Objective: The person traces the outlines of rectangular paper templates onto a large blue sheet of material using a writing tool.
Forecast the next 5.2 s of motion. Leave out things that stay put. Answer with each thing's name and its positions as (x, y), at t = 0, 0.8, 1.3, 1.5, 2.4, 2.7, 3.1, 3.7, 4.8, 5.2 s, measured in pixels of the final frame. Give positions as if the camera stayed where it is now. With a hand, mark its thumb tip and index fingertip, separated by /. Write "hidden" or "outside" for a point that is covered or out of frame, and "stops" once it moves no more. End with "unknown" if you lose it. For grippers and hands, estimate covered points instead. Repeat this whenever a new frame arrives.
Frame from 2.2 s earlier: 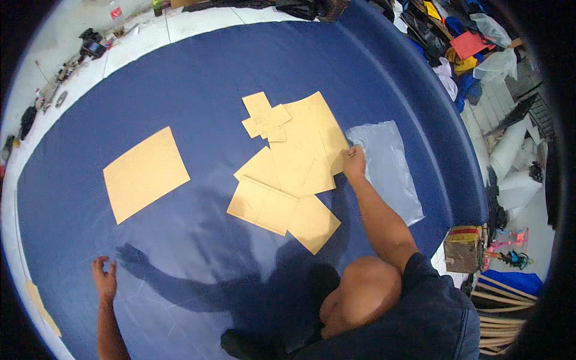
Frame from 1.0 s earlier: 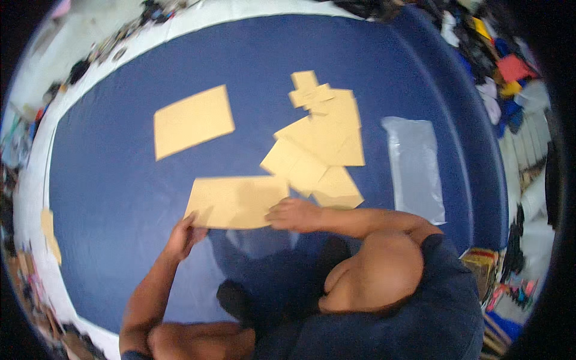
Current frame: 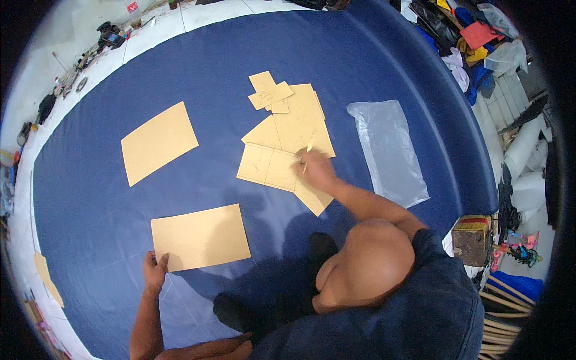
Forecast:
medium rectangular yellow paper template: (201, 238) (192, 236) (180, 215) (186, 222) (184, 220) (185, 220) (184, 219) (183, 220) (187, 218) (200, 212)
long rectangular yellow paper template: (311, 196) (311, 196) (311, 196) (311, 196) (311, 196) (311, 196) (311, 196) (311, 196) (340, 144) (343, 147)
small lined yellow paper template: (268, 166) (272, 166) (272, 166) (272, 166) (272, 166) (272, 164) (272, 162) (275, 160) (309, 126) (309, 126)
large yellow paper template with handwriting: (304, 123) (304, 123) (302, 124) (307, 125) (315, 97) stops
thin white marking pen: (308, 152) (348, 134) (347, 137) (353, 139) (314, 143) (294, 174) (295, 177) (297, 175) (331, 139) (271, 182)
left hand: (167, 255)/(164, 256) (151, 251)/(147, 249) (173, 261)/(174, 255) (178, 264)/(179, 258) (174, 266)/(173, 250) (174, 267)/(166, 246) (175, 262)/(163, 256) (174, 264)/(163, 257) (177, 264)/(172, 260) (196, 259)/(197, 254)
right hand: (298, 170)/(303, 157) (316, 149)/(334, 139) (324, 146)/(338, 140) (331, 145)/(343, 141) (305, 161)/(304, 150) (292, 193)/(286, 180) (293, 195)/(285, 182) (296, 190)/(287, 179) (326, 155)/(320, 143) (278, 204)/(266, 196)

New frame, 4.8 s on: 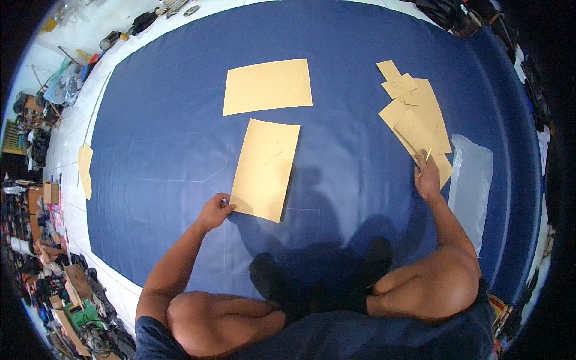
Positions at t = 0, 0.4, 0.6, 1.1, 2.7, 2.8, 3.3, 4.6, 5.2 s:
medium rectangular yellow paper template: (265, 168) (283, 168) (291, 172) (287, 175) (361, 146) (361, 145) (362, 141) (361, 125) (308, 177)
thin white marking pen: (428, 157) (365, 170) (350, 188) (326, 186) (412, 157) (412, 156) (416, 152) (417, 140) (354, 199)
left hand: (235, 207)/(230, 201) (259, 210)/(261, 205) (273, 217)/(277, 211) (303, 217)/(310, 208) (224, 201)/(221, 195) (224, 201)/(220, 195) (223, 201)/(220, 197) (225, 200)/(221, 194) (255, 204)/(255, 183)
right hand: (418, 169)/(417, 155) (362, 193)/(355, 180) (346, 213)/(338, 196) (344, 205)/(335, 193) (406, 166)/(413, 161) (406, 164)/(412, 159) (412, 151)/(414, 150) (409, 149)/(409, 146) (359, 208)/(354, 205)

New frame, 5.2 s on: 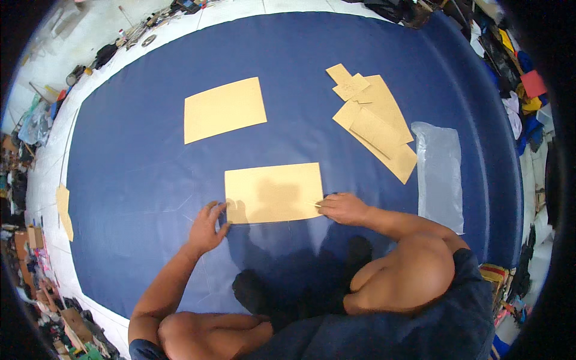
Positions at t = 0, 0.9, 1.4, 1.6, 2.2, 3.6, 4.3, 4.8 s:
medium rectangular yellow paper template: (274, 193) (290, 187) (294, 193) (294, 193) (301, 183) (328, 179) (295, 194) (336, 210)
long rectangular yellow paper template: (399, 161) (399, 161) (401, 154) (404, 143) (398, 137) (338, 134) (279, 146) (241, 177)
small lined yellow paper template: (376, 132) (376, 132) (375, 126) (382, 115) stops
large yellow paper template with handwriting: (386, 104) (386, 104) (383, 99) (388, 92) stops
thin white marking pen: (320, 206) (323, 184) (370, 136) (380, 125) (338, 176) (364, 148) (318, 154) hidden
left hand: (226, 226)/(223, 207) (235, 204)/(231, 181) (222, 165)/(214, 145) (223, 165)/(213, 148) (221, 157)/(212, 140) (280, 198)/(285, 177) (238, 164)/(234, 146) (241, 219)/(234, 196)
right hand: (327, 214)/(322, 211) (328, 205)/(325, 191) (366, 152)/(370, 141) (373, 140)/(377, 130) (335, 198)/(335, 178) (363, 166)/(363, 153) (324, 174)/(315, 156) (365, 213)/(361, 196)

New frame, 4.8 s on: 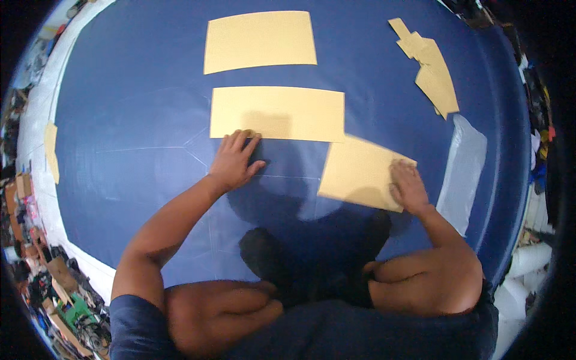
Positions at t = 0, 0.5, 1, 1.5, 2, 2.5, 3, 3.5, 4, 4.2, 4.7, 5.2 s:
wide rectangular yellow paper template: (261, 40) (261, 40) (261, 40) (261, 40) (261, 40) (264, 42) (267, 70) (257, 77) (261, 74) (260, 75) (258, 83) (254, 86)
medium rectangular yellow paper template: (365, 174) (417, 167) (411, 163) (432, 167) (432, 167) (446, 169) (450, 166) (447, 161) (453, 164) (455, 165) (453, 164) (477, 124)
long rectangular yellow paper template: (277, 113) (275, 143) (270, 147) (332, 145) (381, 96) (396, 94) stops
thin white marking pen: hidden hidden hidden (388, 149) (405, 127) (438, 167) hidden hidden hidden hidden hidden hidden
left hand: (263, 162)/(259, 134) (258, 191)/(256, 163) (255, 195)/(254, 166) (286, 191)/(297, 165) (259, 106)/(253, 80) (257, 91)/(248, 69) (250, 120)/(252, 96) (220, 118)/(242, 92) (222, 109)/(237, 94) (220, 112)/(232, 99) (223, 124)/(234, 113) (215, 130)/(227, 117)
right hand: (393, 186)/(393, 167) (425, 188)/(434, 177) (422, 182)/(430, 169) (380, 176)/(384, 157) (394, 141)/(402, 125) (421, 173)/(434, 166) (436, 174)/(445, 165) (435, 174)/(439, 165) (439, 181)/(447, 172) (438, 179)/(448, 168) (449, 173)/(449, 168) (489, 141)/(485, 134)

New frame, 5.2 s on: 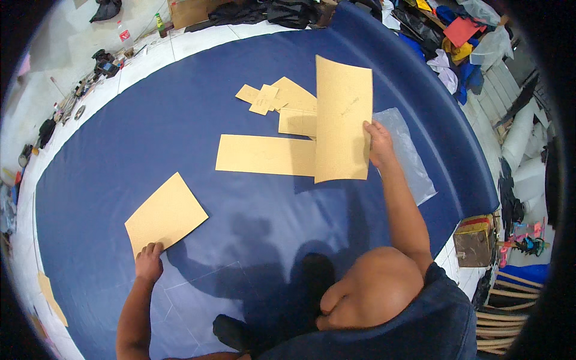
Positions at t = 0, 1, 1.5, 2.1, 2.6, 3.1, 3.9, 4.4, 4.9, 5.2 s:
wide rectangular yellow paper template: (166, 216) (174, 222) (192, 240) (191, 240) (191, 240) (189, 240) (191, 238) (190, 238) (183, 233) (136, 203)
medium rectangular yellow paper template: (343, 121) (268, 174) (239, 214) (241, 215) (241, 216) (241, 215) (243, 215) (241, 217) (253, 198) (299, 170)
thin white marking pen: hidden hidden (270, 190) (268, 188) (267, 188) (269, 187) (272, 191) (270, 192) (282, 181) (332, 152)
left hand: (157, 260)/(160, 247) (156, 253)/(156, 250) (178, 265)/(178, 263) (176, 264)/(176, 262) (176, 265)/(177, 263) (175, 265)/(176, 262) (179, 263)/(178, 261) (178, 265)/(177, 261) (168, 261)/(162, 253) (127, 248)/(122, 239)
right hand: (365, 122)/(359, 119) (288, 160)/(284, 159) (263, 205)/(261, 190) (265, 203)/(259, 187) (265, 205)/(260, 190) (265, 207)/(262, 189) (269, 212)/(265, 193) (268, 211)/(264, 192) (278, 191)/(276, 176) (319, 166)/(322, 153)

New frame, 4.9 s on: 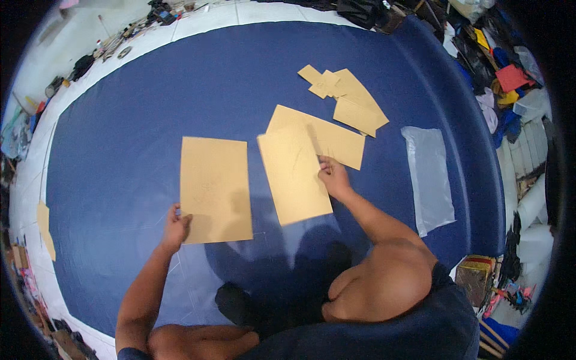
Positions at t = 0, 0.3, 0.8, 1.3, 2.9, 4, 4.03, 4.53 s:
wide rectangular yellow paper template: (216, 190) (177, 147) (229, 208) (222, 203) stops
medium rectangular yellow paper template: (294, 174) (343, 160) (348, 155) (385, 137) (369, 143) stops
long rectangular yellow paper template: (324, 135) (324, 135) (324, 135) (348, 113) (339, 118) stops
thin white marking pen: (326, 166) (377, 152) (322, 143) (368, 124) (292, 195) stops
left hand: (190, 215)/(185, 205) (152, 191)/(149, 180) (199, 246)/(207, 232) (207, 239)/(203, 216) (233, 232)/(216, 217) (227, 232)/(210, 216) stops
right hand: (320, 174)/(322, 159) (363, 161)/(369, 151) (319, 155)/(316, 143) (367, 140)/(366, 130) (281, 211)/(285, 195) (273, 212)/(281, 194) stops

